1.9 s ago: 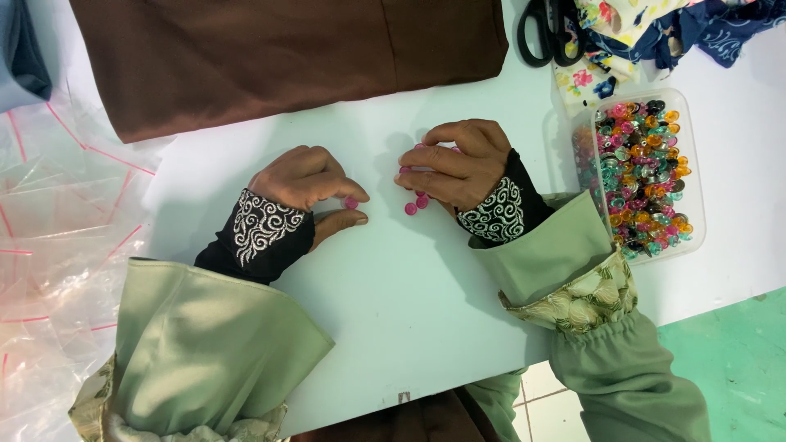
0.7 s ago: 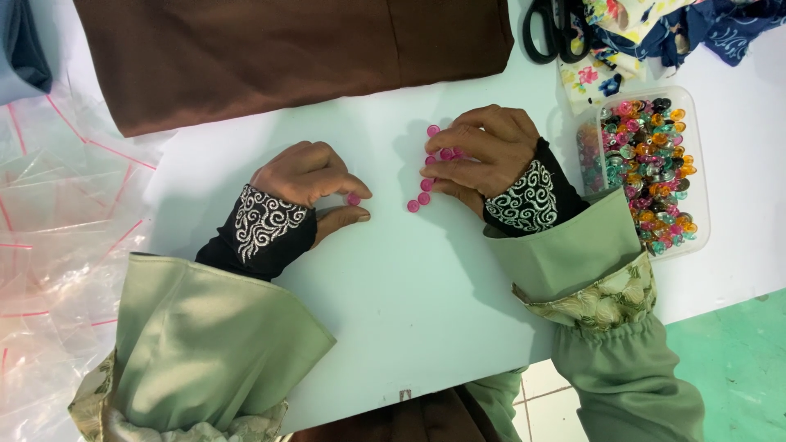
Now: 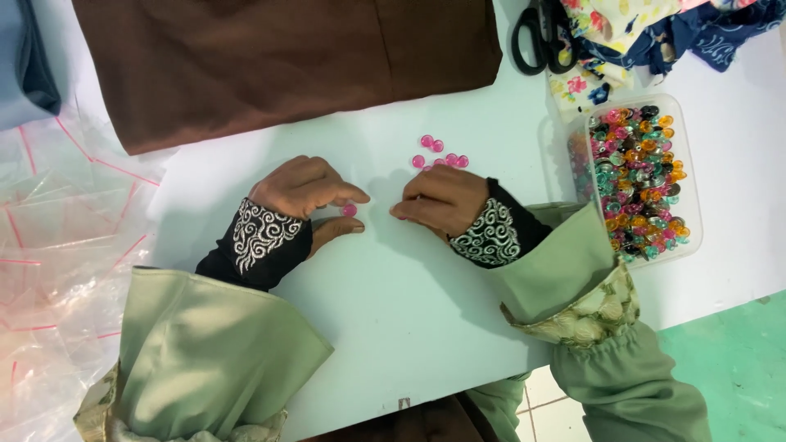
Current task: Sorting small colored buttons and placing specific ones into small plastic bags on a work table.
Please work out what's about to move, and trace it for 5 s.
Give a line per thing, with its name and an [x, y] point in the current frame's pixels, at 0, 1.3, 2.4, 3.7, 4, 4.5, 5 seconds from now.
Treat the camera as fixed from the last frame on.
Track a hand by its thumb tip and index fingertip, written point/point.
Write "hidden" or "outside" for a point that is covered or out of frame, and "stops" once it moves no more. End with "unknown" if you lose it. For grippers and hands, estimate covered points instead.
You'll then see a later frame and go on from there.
small clear zip bag: hidden hidden outside [343, 173] [320, 184] [321, 184] [325, 177]
left hand: [365, 199]/[355, 184] [169, 188]/[104, 151] outside [347, 174]/[338, 161] [325, 176]/[315, 185] [353, 178]/[319, 178] [348, 184]/[330, 145]
right hand: [399, 210]/[399, 207] [313, 198]/[288, 190] [309, 209]/[289, 196] [404, 147]/[374, 162] [359, 170]/[334, 180] [334, 205]/[336, 202] [348, 195]/[339, 200]

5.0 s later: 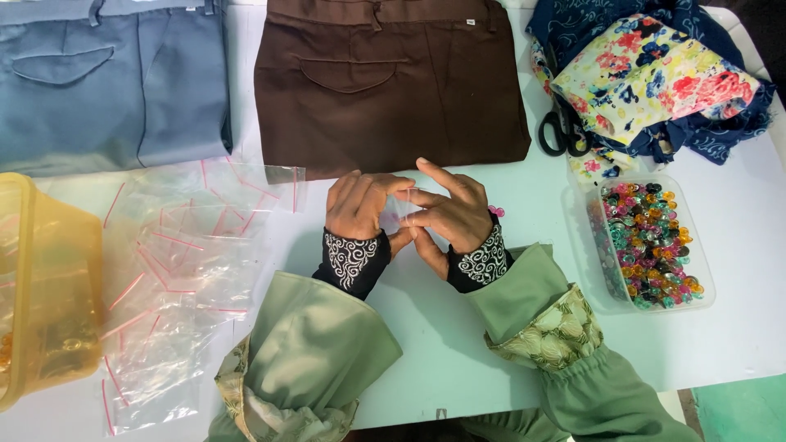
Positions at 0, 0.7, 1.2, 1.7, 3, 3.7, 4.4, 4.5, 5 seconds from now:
small clear zip bag: [402, 206] [423, 209] [435, 224] [428, 220] [423, 211] [428, 217] [433, 218] [429, 218] [426, 219]
bunch of pink buttons: [496, 212] [496, 212] [496, 212] [464, 224] [449, 214] [460, 221] [469, 219] [466, 221] [449, 213]
left hand: [414, 216]/[410, 184] [435, 227]/[420, 197] [450, 241]/[439, 209] [441, 233]/[427, 205] [437, 228]/[425, 194] [442, 237]/[433, 199] [442, 228]/[437, 205] [444, 229]/[430, 202] [443, 231]/[422, 196]
right hand: [416, 220]/[410, 222] [434, 223]/[423, 218] [494, 227]/[481, 185] [479, 220]/[467, 213] [446, 229]/[435, 223] [469, 212]/[459, 213] [471, 202]/[464, 195] [466, 203]/[459, 196] [452, 212]/[453, 210]

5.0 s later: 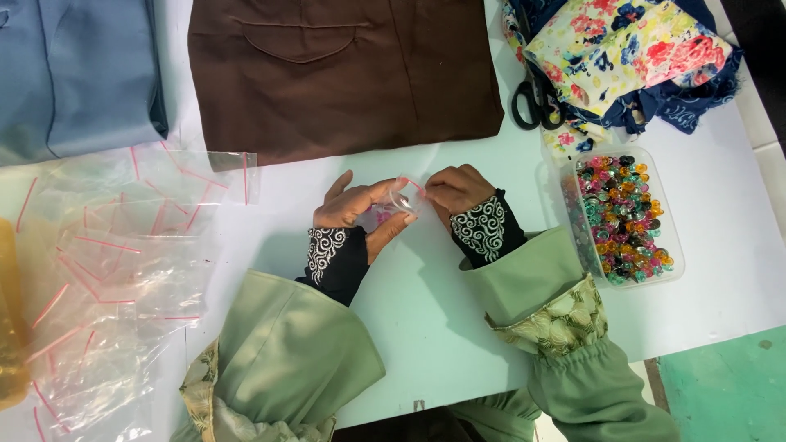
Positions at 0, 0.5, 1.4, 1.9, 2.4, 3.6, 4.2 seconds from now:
small clear zip bag: [395, 201] [405, 207] [397, 200] [411, 217] [421, 221] [421, 197] [421, 195]
bunch of pink buttons: [421, 193] [405, 213] [384, 216] [395, 227] [407, 231] [411, 216] [413, 215]
left hand: [415, 214]/[391, 176] [420, 221]/[411, 189] [412, 213]/[397, 179] [426, 230]/[419, 194] [437, 238]/[425, 205] [425, 232]/[420, 206] [423, 230]/[416, 207]
right hand: [424, 191]/[425, 190] [427, 200]/[426, 190] [440, 213]/[434, 206] [439, 217]/[439, 204] [447, 204]/[424, 171] [436, 200]/[441, 166] [437, 192]/[436, 191]

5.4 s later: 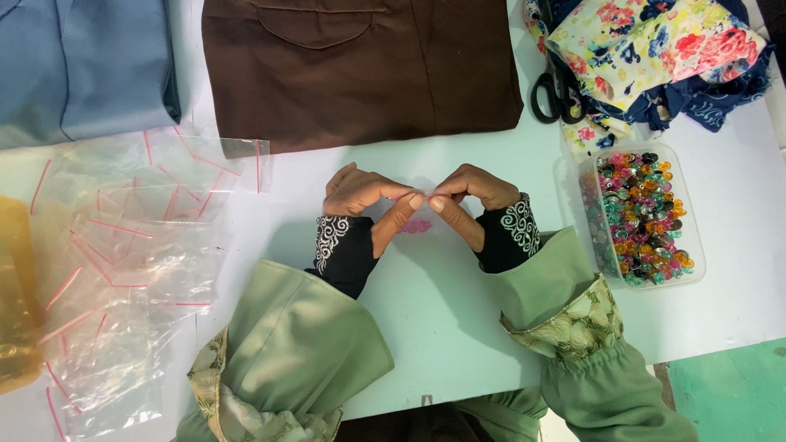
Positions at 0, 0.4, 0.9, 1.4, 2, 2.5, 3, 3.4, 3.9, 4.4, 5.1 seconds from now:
small clear zip bag: [421, 211] [417, 203] [454, 156] [434, 156] [429, 164] [419, 206] [424, 204] [418, 200] [424, 192] [432, 174] [432, 217]
bunch of pink buttons: [415, 226] [412, 217] [440, 189] [421, 180] [423, 192] [416, 225] [422, 216] [413, 210] [422, 218] [424, 205] [427, 201]
left hand: [425, 202]/[417, 194] [418, 197]/[418, 184] [411, 199]/[408, 179] [418, 196]/[413, 173] [414, 200]/[423, 189] [416, 200]/[410, 186] [415, 184]/[413, 192] [414, 189]/[416, 189] [420, 199]/[418, 183] [431, 219]/[419, 180] [437, 217]/[423, 189]
right hand: [433, 201]/[432, 198] [441, 191]/[434, 193] [462, 168]/[458, 171] [448, 188]/[434, 177] [435, 196]/[437, 187] [420, 209]/[420, 205] [444, 190]/[439, 189] [438, 191]/[437, 190] [430, 197]/[431, 184] [439, 193]/[440, 190] [435, 201]/[436, 190]

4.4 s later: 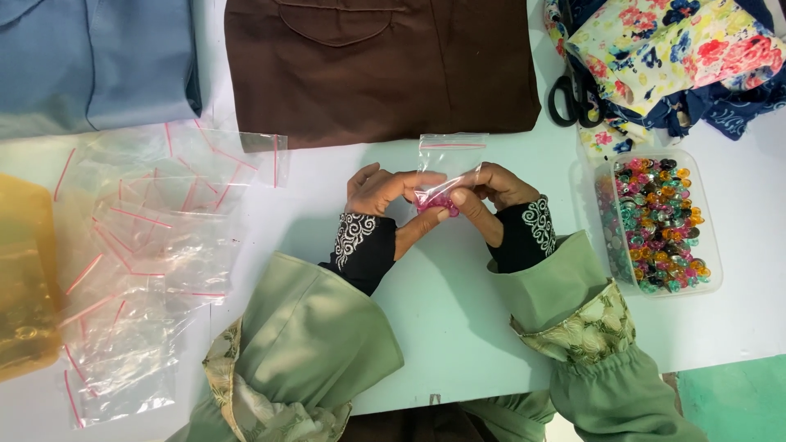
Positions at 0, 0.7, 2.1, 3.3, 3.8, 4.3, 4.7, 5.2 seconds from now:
small clear zip bag: [447, 173] [446, 216] [438, 166] [453, 185] [445, 197] [441, 199] [432, 222] outside
bunch of pink buttons: [437, 204] [441, 200] [433, 195] [442, 214] [435, 220] [429, 224] [418, 245] outside
left hand: [444, 218]/[433, 179] [450, 216]/[437, 188] [448, 217]/[429, 164] [430, 189]/[435, 177] [424, 192]/[433, 181] [436, 197]/[429, 188] [413, 221]/[409, 218] outside
right hand: [453, 192]/[454, 189] [448, 200]/[449, 189] [449, 194]/[446, 193] [466, 184]/[460, 187] [454, 190]/[449, 191] [449, 194]/[443, 192] [445, 206]/[447, 188] outside

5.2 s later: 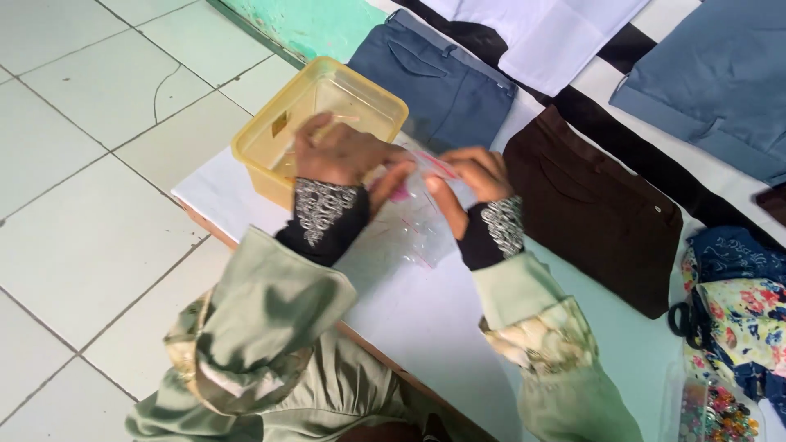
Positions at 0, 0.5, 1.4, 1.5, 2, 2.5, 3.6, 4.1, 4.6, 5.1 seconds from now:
pink button: hidden hidden hidden hidden hidden hidden outside outside [644, 370] [548, 295]
left hand: [411, 166]/[405, 160] [335, 165]/[325, 113] [694, 393]/[730, 381] [726, 398]/[737, 386] [658, 406]/[676, 405] [759, 428]/[740, 412] [675, 430]/[663, 420] outside/[771, 432] [546, 270]/[562, 262] [547, 273]/[564, 271]
right hand: [426, 184]/[436, 182] [398, 180]/[405, 155] outside/[777, 434] [764, 435]/[763, 434] [680, 438]/[692, 420] [723, 440]/[728, 440] outside outside [607, 331]/[602, 322] [542, 300]/[543, 284]

